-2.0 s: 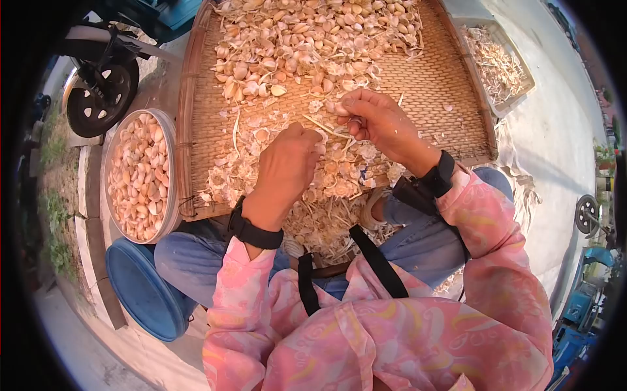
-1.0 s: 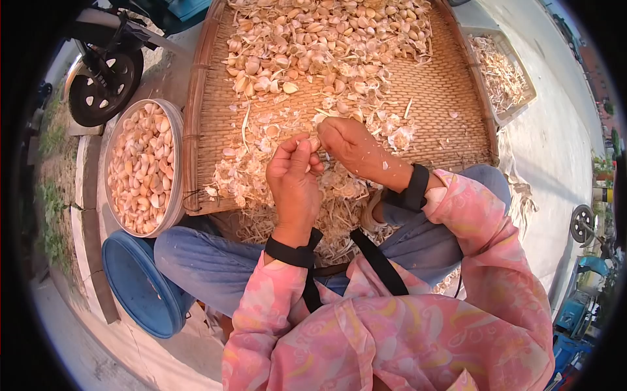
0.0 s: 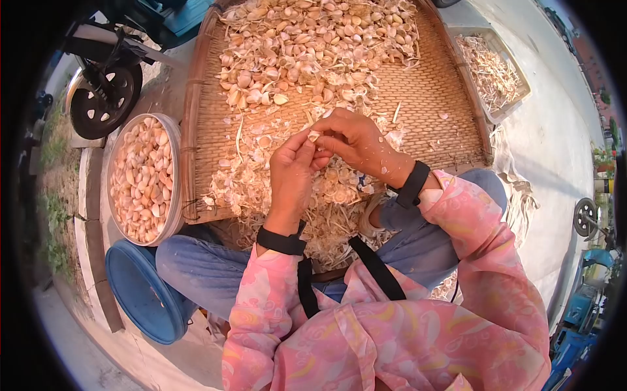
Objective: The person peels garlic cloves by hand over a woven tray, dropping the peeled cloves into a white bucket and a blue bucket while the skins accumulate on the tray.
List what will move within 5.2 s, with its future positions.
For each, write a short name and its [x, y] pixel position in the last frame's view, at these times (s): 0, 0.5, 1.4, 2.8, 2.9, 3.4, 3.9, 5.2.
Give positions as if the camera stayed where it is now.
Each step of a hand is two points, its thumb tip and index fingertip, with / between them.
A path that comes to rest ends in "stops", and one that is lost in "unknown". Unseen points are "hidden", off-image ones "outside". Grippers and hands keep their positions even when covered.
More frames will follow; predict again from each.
right hand: [321, 141]/[319, 131] [312, 138]/[316, 136] [320, 133]/[318, 130] [329, 107]/[329, 100] [327, 108]/[326, 102] [328, 114]/[325, 107] [334, 105]/[331, 96] [292, 147]/[293, 134]

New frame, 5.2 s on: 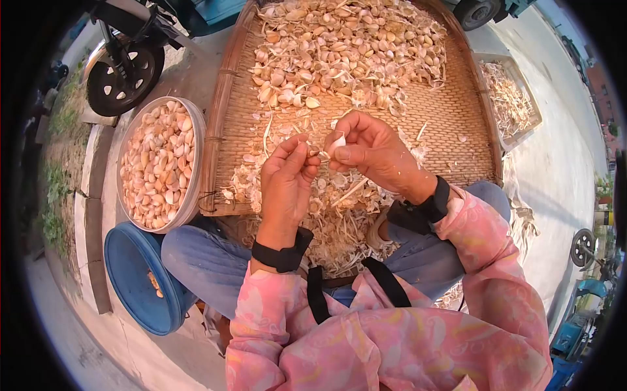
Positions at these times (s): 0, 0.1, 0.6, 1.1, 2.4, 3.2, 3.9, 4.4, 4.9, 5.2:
long pinkish garlic clove: [337, 146] [355, 222] hidden hidden hidden hidden hidden hidden hidden hidden
small garlic clove: [312, 153] [308, 155] [315, 174] [286, 173] hidden hidden hidden hidden hidden hidden
cream garlic clove: hidden hidden hidden hidden hidden hidden hidden [339, 183] [334, 163] [331, 152]
small tan garlic clove: hidden hidden hidden hidden hidden hidden hidden [303, 165] [313, 176] [311, 179]
left hand: [300, 144]/[303, 138] [295, 149]/[301, 138] [298, 176]/[308, 162] [269, 174]/[279, 165] [163, 123]/[158, 111] [300, 157]/[296, 146] [323, 157]/[322, 158] [291, 155]/[302, 147] [303, 175]/[314, 159] [301, 181]/[313, 163]
right hand: [339, 152]/[339, 139] [374, 228]/[359, 199] outside [316, 151]/[310, 139] [361, 66]/[362, 50] [335, 158]/[327, 144] [325, 170]/[329, 155] [349, 187]/[340, 161] outside/[487, 380] [454, 371]/[467, 356]

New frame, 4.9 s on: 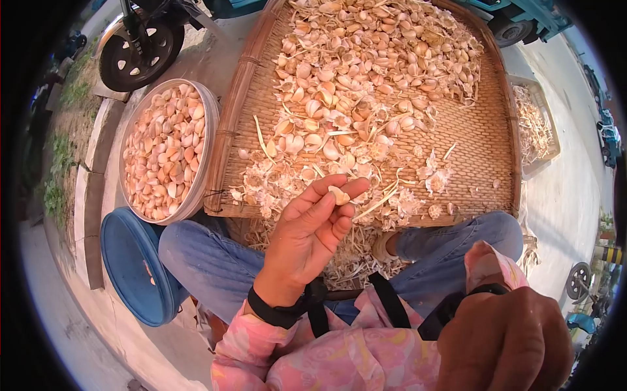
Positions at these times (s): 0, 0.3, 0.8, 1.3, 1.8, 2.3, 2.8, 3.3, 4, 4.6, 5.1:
cream garlic clove: [374, 195] [372, 181] [367, 159] [313, 181] [260, 151] [274, 156] [290, 161] [290, 198] [279, 204] [288, 147] [334, 164]
small tan garlic clove: [339, 195] [336, 199] [317, 189] hidden hidden hidden hidden hidden hidden hidden hidden
left hand: [328, 195]/[342, 176] [325, 199]/[340, 180] [307, 191]/[316, 173] unknown
right hand: outside outside [380, 164]/[374, 146] [318, 181]/[316, 175] [264, 143]/[265, 133] [283, 162]/[277, 153] [288, 165]/[292, 155] [304, 204]/[295, 195] [313, 179]/[304, 169] [303, 141]/[306, 139] [343, 163]/[346, 161]

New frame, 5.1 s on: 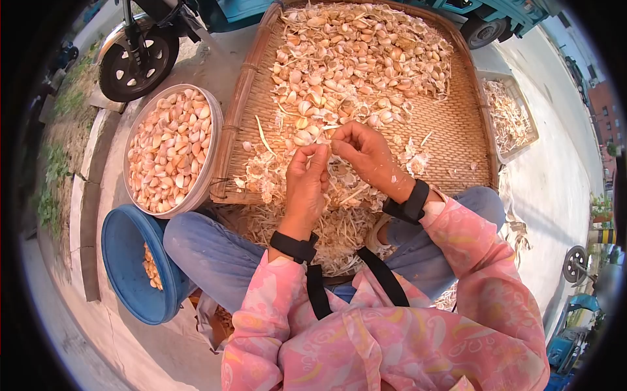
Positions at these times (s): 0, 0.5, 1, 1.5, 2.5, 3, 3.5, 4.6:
cream garlic clove: [326, 146] [302, 163] [272, 186] hidden hidden hidden hidden hidden
small brownish garlic clove: hidden hidden hidden hidden [287, 133] [323, 147] [339, 139] [330, 150]
left hand: [320, 148]/[322, 152] [321, 148]/[324, 149] [257, 176]/[269, 168] [146, 252]/[146, 247] [287, 139]/[283, 127] [320, 150]/[319, 148] [337, 141]/[335, 139] [321, 143]/[324, 137]
right hand: [333, 144]/[335, 143] [330, 142]/[336, 144] [338, 145]/[345, 148] [289, 143]/[289, 141] [294, 140]/[291, 129] [323, 158]/[330, 152] [339, 145]/[334, 145] [337, 157]/[338, 151]

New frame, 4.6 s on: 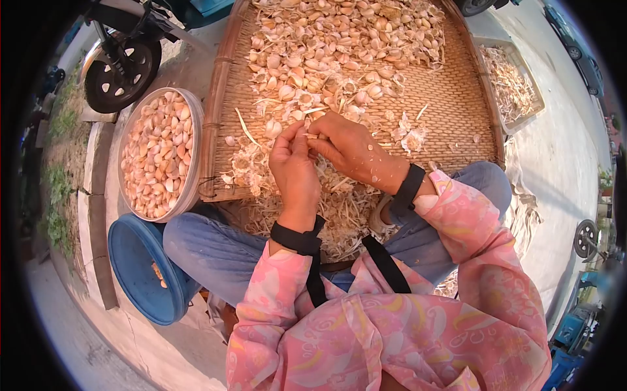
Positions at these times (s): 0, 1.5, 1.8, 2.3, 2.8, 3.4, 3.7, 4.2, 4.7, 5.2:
small brownish garlic clove: [310, 136] [105, 151] [221, 198] hidden hidden hidden hidden hidden hidden hidden
pale garlic clove: hidden hidden hidden hidden [289, 144] [315, 150] [309, 158] [312, 179] [216, 169] [149, 164]
papery garlic clove: hidden hidden hidden hidden hidden hidden [325, 157] [312, 146] [307, 155] hidden
left hand: [301, 130]/[304, 122] [102, 154]/[105, 146] [207, 195]/[221, 184] [130, 256]/[132, 250] [301, 142]/[303, 141] [321, 153]/[311, 149] [317, 162]/[311, 159] [304, 160]/[316, 153] [297, 153]/[311, 149] [138, 144]/[145, 137]
right hand: [316, 144]/[318, 137] [318, 127]/[316, 123] [251, 193]/[248, 184] [284, 130]/[270, 124] [300, 155]/[284, 137] [319, 164]/[306, 146] [322, 170]/[308, 152] [311, 152]/[297, 142] [312, 144]/[311, 150] [320, 153]/[328, 149]

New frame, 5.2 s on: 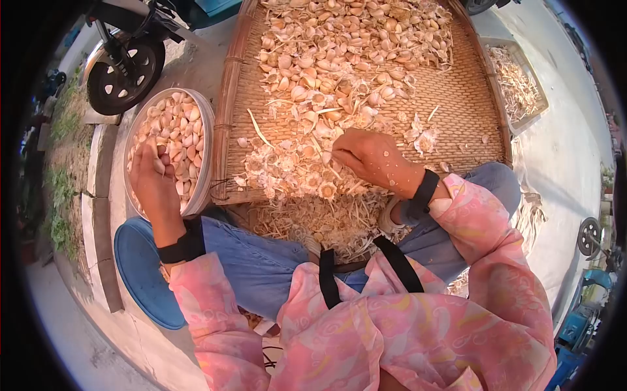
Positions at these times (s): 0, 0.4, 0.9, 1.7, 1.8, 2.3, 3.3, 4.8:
pinkish garlic clove: hidden hidden hidden hidden [315, 160] [321, 157] [335, 151] [141, 153]
left hand: [147, 146]/[154, 138] [313, 124]/[299, 126] [346, 155]/[337, 150] [330, 166]/[323, 162] [323, 165]/[317, 159] [312, 116]/[312, 105] [324, 151]/[327, 141] [131, 152]/[137, 145]
right hand: [338, 155]/[344, 151] [348, 137]/[347, 126] [340, 157]/[348, 147] [347, 149]/[360, 156] [353, 146]/[362, 149] [348, 131]/[354, 131] [354, 126]/[359, 130] [301, 126]/[302, 124]

